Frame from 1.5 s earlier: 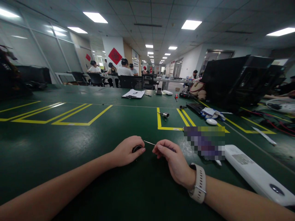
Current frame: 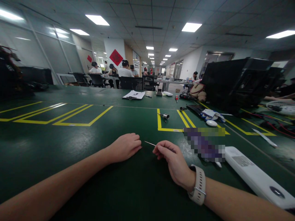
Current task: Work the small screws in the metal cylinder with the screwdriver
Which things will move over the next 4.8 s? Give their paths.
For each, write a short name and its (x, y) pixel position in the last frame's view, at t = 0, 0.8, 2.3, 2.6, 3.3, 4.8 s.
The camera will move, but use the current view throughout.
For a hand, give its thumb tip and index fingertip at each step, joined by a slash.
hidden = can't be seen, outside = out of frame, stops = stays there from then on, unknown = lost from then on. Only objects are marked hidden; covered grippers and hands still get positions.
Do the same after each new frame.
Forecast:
purple-handled screwdriver: (159, 147) (159, 147) (159, 147) (159, 147) (161, 145) (149, 158)
metal cylinder with shaft: hidden (108, 128) (152, 167) (152, 167) (157, 166) (127, 131)
left hand: (139, 147)/(137, 150) (116, 129)/(115, 124) (124, 138)/(125, 131) unknown
right hand: (157, 147)/(155, 150) (157, 146)/(155, 150) (157, 146)/(155, 149) (157, 147)/(155, 150) (156, 147)/(156, 145) (149, 163)/(140, 160)

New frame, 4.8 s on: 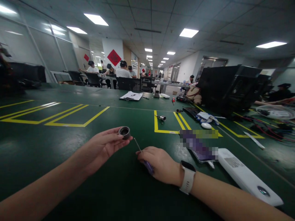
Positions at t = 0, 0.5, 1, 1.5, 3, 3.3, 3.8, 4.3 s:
purple-handled screwdriver: (145, 160) (157, 151) (156, 159) (151, 173) (158, 156) (157, 154) (158, 160) (154, 171)
metal cylinder with shaft: (124, 133) (126, 141) (127, 145) (130, 151) (126, 157) (127, 151) (129, 149) (131, 154)
left hand: (125, 138)/(128, 130) (125, 145)/(127, 136) (128, 147)/(130, 138) (133, 153)/(134, 144) (132, 156)/(132, 150) (132, 153)/(131, 144) (134, 152)/(133, 142) (136, 157)/(135, 147)
right hand: (145, 164)/(136, 162) (155, 144)/(153, 152) (149, 157)/(150, 164) (146, 180)/(140, 176) (153, 154)/(150, 160) (154, 149)/(152, 158) (150, 156)/(152, 166) (150, 174)/(144, 173)

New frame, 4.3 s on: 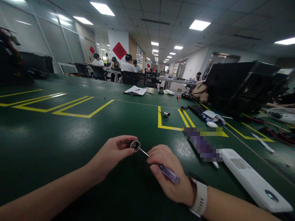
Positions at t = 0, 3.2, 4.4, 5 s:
purple-handled screwdriver: (158, 165) hidden (156, 143) (156, 146)
metal cylinder with shaft: (135, 146) (125, 134) (128, 136) (137, 143)
left hand: (139, 150)/(139, 140) (129, 135)/(129, 129) (132, 138)/(132, 131) (139, 146)/(141, 137)

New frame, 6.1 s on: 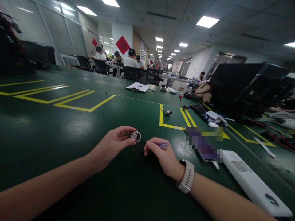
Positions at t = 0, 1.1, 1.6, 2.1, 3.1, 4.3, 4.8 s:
purple-handled screwdriver: (156, 146) (155, 148) (154, 155) (152, 162) (152, 157) (151, 159) (155, 150)
right hand: (147, 142)/(145, 151) (148, 142)/(145, 152) (148, 152)/(144, 160) (144, 160)/(140, 165) (145, 153)/(142, 161) (143, 158)/(139, 162) (148, 146)/(147, 149)

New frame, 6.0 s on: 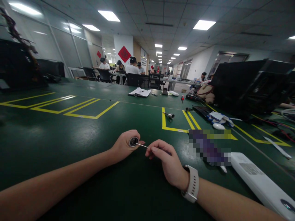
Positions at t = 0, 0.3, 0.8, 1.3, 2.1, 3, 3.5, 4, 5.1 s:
right hand: (152, 148)/(147, 153) (150, 151)/(147, 156) (152, 148)/(149, 151) (153, 147)/(150, 151) (155, 147)/(153, 151) (158, 147)/(157, 153) (149, 150)/(147, 157) (152, 145)/(150, 150) (155, 143)/(151, 148)

